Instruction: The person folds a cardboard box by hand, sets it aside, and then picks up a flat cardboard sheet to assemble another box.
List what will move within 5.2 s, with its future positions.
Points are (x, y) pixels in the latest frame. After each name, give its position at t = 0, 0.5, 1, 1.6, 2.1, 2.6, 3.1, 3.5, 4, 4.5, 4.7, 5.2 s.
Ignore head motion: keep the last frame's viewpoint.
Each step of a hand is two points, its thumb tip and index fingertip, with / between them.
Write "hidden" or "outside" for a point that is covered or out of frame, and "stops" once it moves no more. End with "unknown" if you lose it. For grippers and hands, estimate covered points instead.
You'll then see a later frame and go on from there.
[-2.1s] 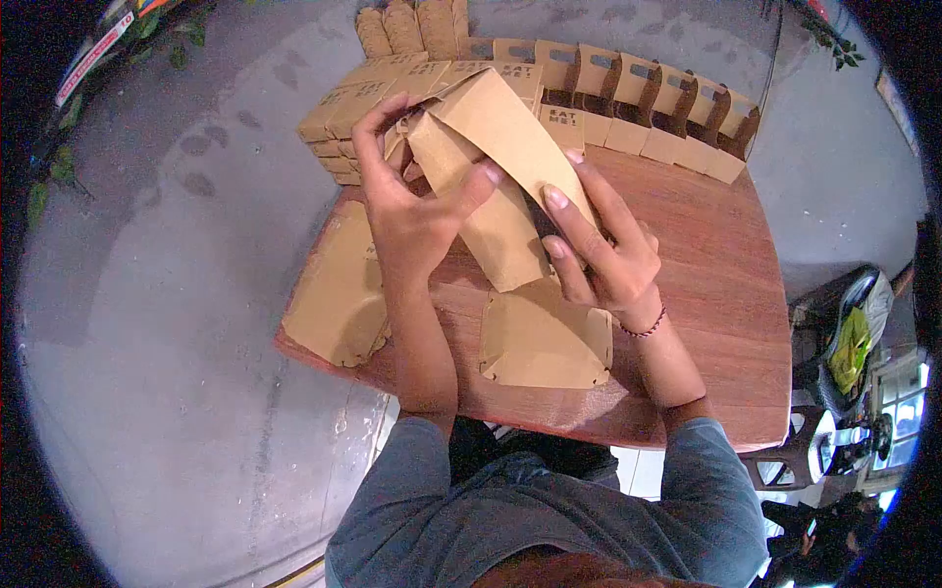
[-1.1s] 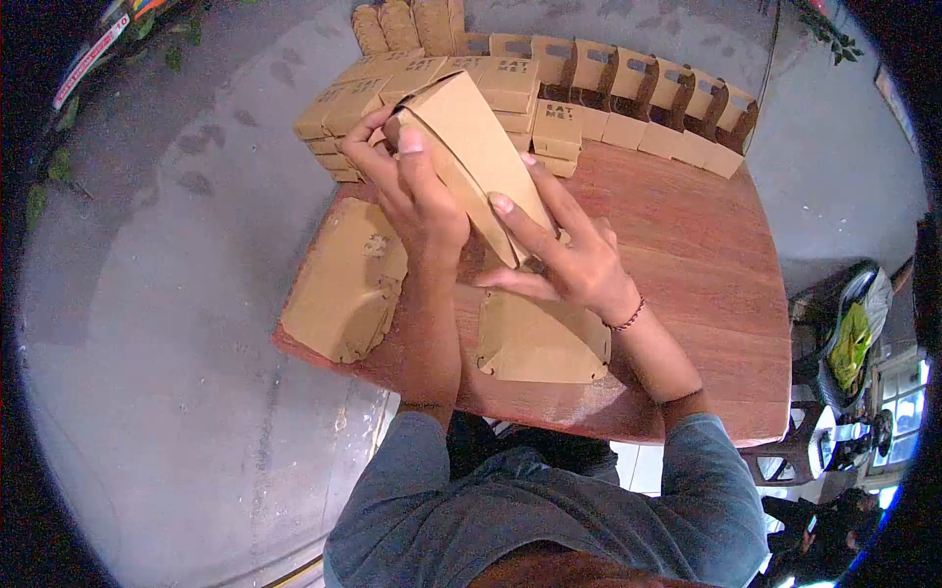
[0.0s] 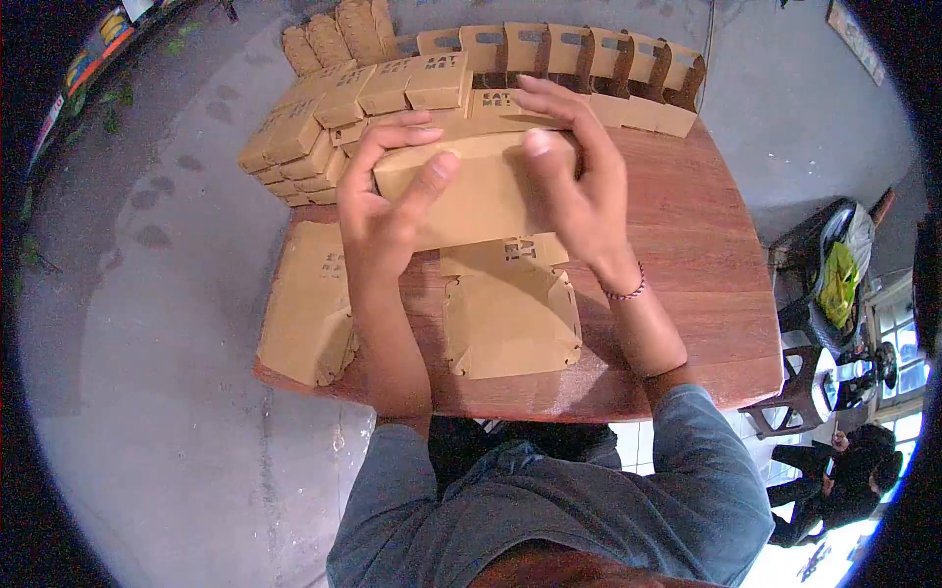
folded brown "EAT ME!" cardboard box: (475, 184) (492, 191) (498, 197) (514, 198) (501, 205) (521, 116) (441, 167) (411, 176) (555, 82) (494, 95) stops
left hand: (454, 161)/(433, 138) (489, 212)/(451, 144) (500, 248)/(468, 162) (507, 224)/(483, 185) (491, 229)/(460, 210) (448, 154)/(380, 89) (342, 133)/(374, 101) (319, 192)/(338, 123) (273, 194)/(245, 143) (349, 243)/(282, 141) (354, 233)/(288, 141) (368, 226)/(292, 142)
right hand: (524, 138)/(522, 112) (510, 193)/(517, 136) (530, 229)/(527, 156) (540, 225)/(537, 167) (534, 228)/(531, 181) (555, 168)/(567, 136) (653, 340)/(596, 129) (488, 178)/(461, 132) (589, 94)/(577, 85) (496, 100)/(524, 91) (488, 110)/(511, 79) (484, 124)/(488, 95)

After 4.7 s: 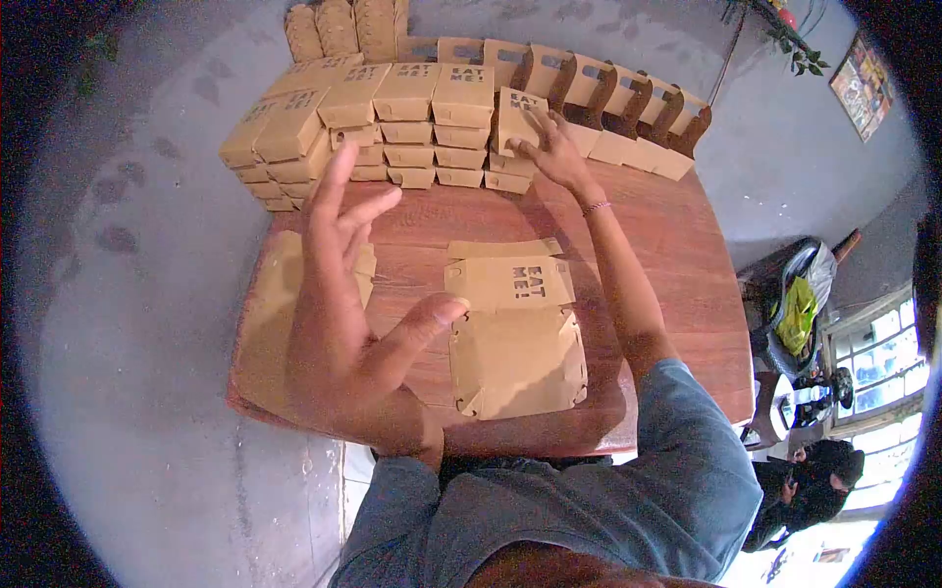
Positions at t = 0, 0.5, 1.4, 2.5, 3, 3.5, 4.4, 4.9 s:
brown die-cut "EAT ME!" cardboard box sheet: (517, 326) (517, 326) (512, 329) (600, 265) (636, 268) (601, 365) (597, 359) (584, 319)
left hand: (466, 309)/(353, 154) (473, 296)/(360, 158) (542, 388)/(519, 277) (618, 390)/(668, 322) (639, 365)/(659, 343) (657, 373)/(653, 357) (633, 362)/(635, 354) (640, 319)/(640, 310)
right hand: (517, 138)/(541, 109) (508, 152)/(517, 121) (529, 430)/(504, 362) (685, 299)/(692, 262) (707, 306)/(711, 248) (662, 381)/(691, 347) (634, 391)/(654, 367) (663, 355)/(674, 328)

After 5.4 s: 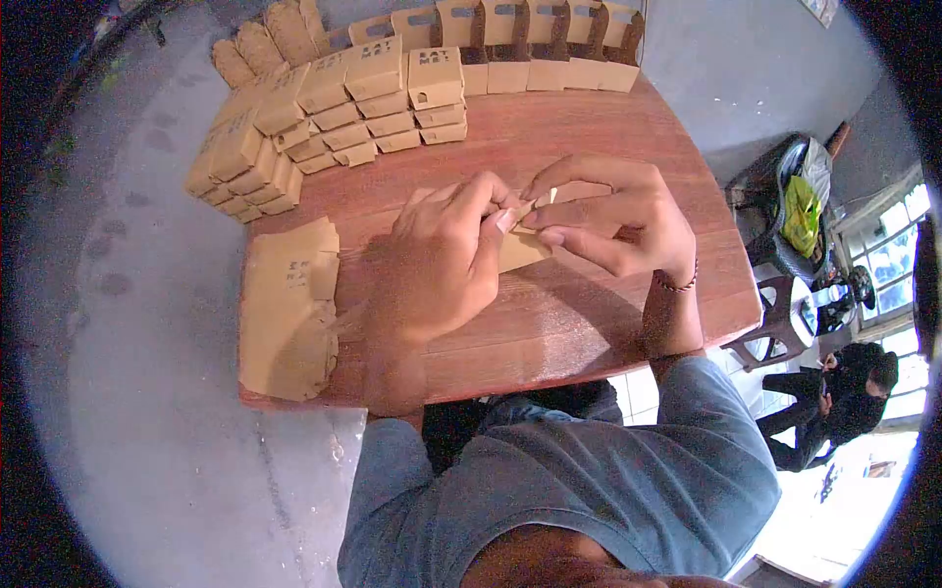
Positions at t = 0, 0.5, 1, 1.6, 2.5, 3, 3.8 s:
brown die-cut "EAT ME!" cardboard box sheet: (515, 240) (516, 229) (519, 220) (482, 97) (545, 182) (540, 198) (543, 209)
left hand: (498, 214)/(502, 207) (522, 224)/(517, 204) (532, 238)/(524, 199) (507, 142)/(448, 94) (481, 164)/(507, 154) (479, 193)/(515, 185) (489, 204)/(524, 193)
right hand: (553, 240)/(537, 219) (550, 228)/(547, 187) (550, 231)/(543, 205) (543, 185)/(562, 177) (542, 166)/(529, 146) (540, 183)/(528, 182) (554, 179)/(531, 180)

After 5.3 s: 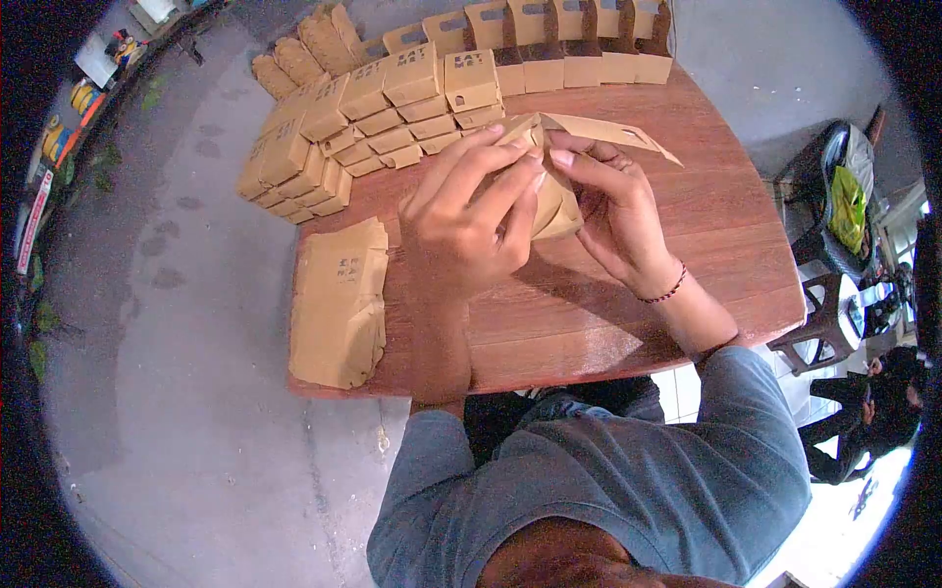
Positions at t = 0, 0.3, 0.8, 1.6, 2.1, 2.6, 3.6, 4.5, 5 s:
brown die-cut "EAT ME!" cardboard box sheet: (552, 169) (571, 150) (594, 150) (581, 129) (583, 130) (502, 117) (457, 78) (474, 108) (472, 121)
left hand: (521, 177)/(536, 151) (515, 162)/(507, 144) (498, 173)/(495, 161) (515, 155)/(517, 134) (516, 162)/(526, 144) (432, 140)/(424, 138) (404, 132)/(392, 109) (501, 146)/(512, 122) (512, 156)/(523, 139)
right hand: (559, 153)/(548, 140) (556, 181)/(558, 146) (558, 187)/(570, 132) (565, 171)/(569, 158) (563, 159)/(576, 131) (598, 136)/(596, 121) (589, 155)/(601, 130) (551, 203)/(534, 181) (542, 178)/(550, 162)

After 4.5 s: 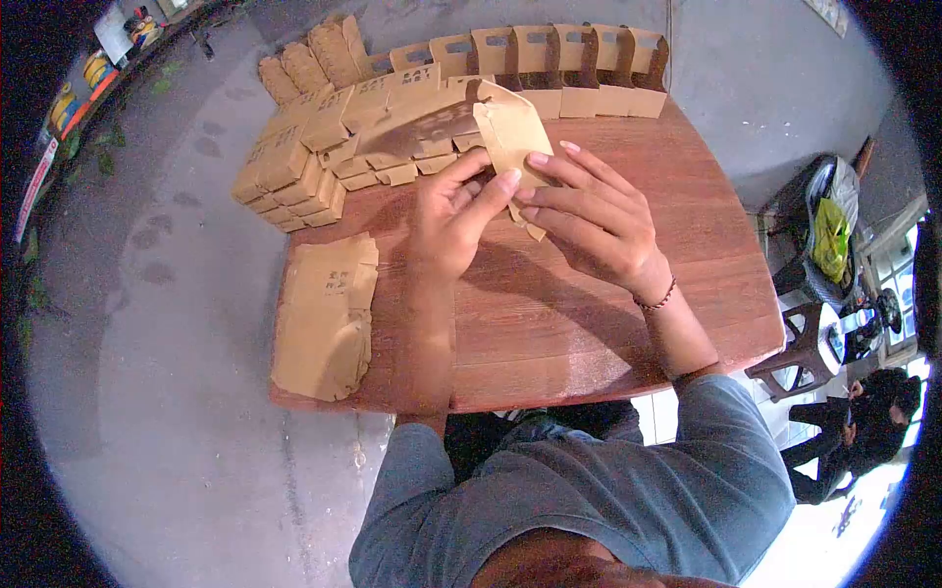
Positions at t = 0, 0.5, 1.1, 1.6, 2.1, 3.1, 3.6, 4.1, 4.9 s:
brown die-cut "EAT ME!" cardboard box sheet: (486, 135) (483, 148) (476, 148) (495, 150) (520, 171) (535, 202) (534, 209) (535, 211) (521, 205)
left hand: (508, 174)/(519, 151) (518, 184)/(528, 169) (515, 186)/(525, 183) (524, 198)/(532, 183) (531, 246)/(536, 207) (529, 176)/(533, 174) (537, 193)/(531, 199) (539, 199)/(534, 200) (560, 218)/(546, 190)
right hand: (550, 230)/(536, 209) (543, 207)/(553, 192) (535, 213)/(545, 201) (530, 206)/(573, 124) (537, 205)/(555, 137) (562, 186)/(567, 174) (566, 194)/(568, 184) (572, 211)/(569, 197) (558, 222)/(575, 223)

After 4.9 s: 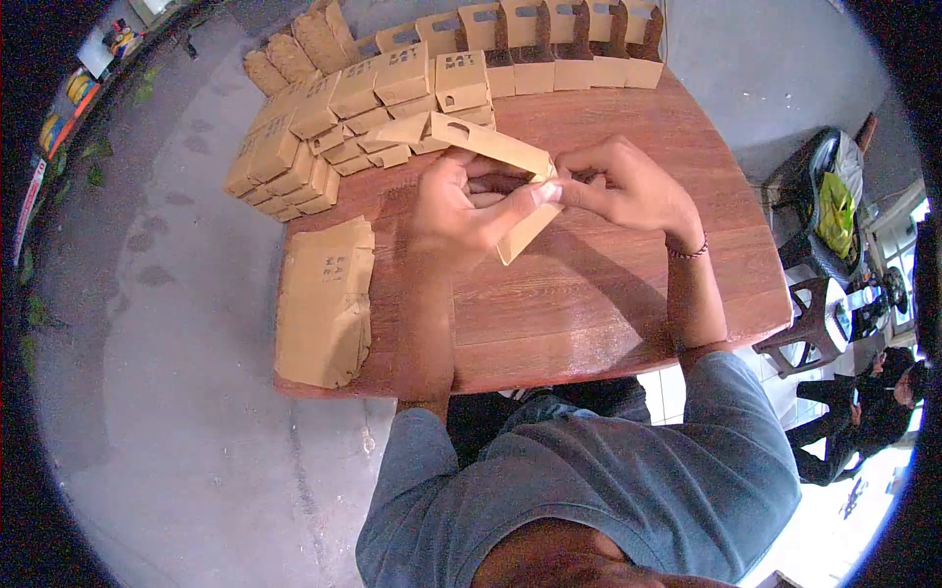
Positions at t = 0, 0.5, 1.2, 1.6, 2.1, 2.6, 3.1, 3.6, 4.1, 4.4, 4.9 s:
brown die-cut "EAT ME!" cardboard box sheet: (508, 176) (511, 177) (477, 155) (456, 175) (509, 156) (515, 182) (523, 167) (529, 168) (527, 192) (525, 201) (515, 214)
left hand: (548, 188)/(533, 159) (553, 196)/(530, 163) (377, 134)/(395, 131) (432, 135)/(436, 130) (493, 136)/(477, 127) (492, 138)/(485, 137) (517, 155)/(507, 150) (511, 158)/(511, 148) (524, 158)/(487, 138) (534, 168)/(509, 150) (528, 163)/(499, 145)
right hand: (548, 193)/(567, 193) (559, 200)/(572, 209) (539, 194)/(555, 194) (528, 216)/(557, 193) (523, 180)/(541, 151) (552, 143)/(563, 140) (540, 150)/(552, 150) (544, 151)/(555, 151) (535, 169)/(555, 142) (532, 164)/(531, 120) (547, 158)/(532, 128)

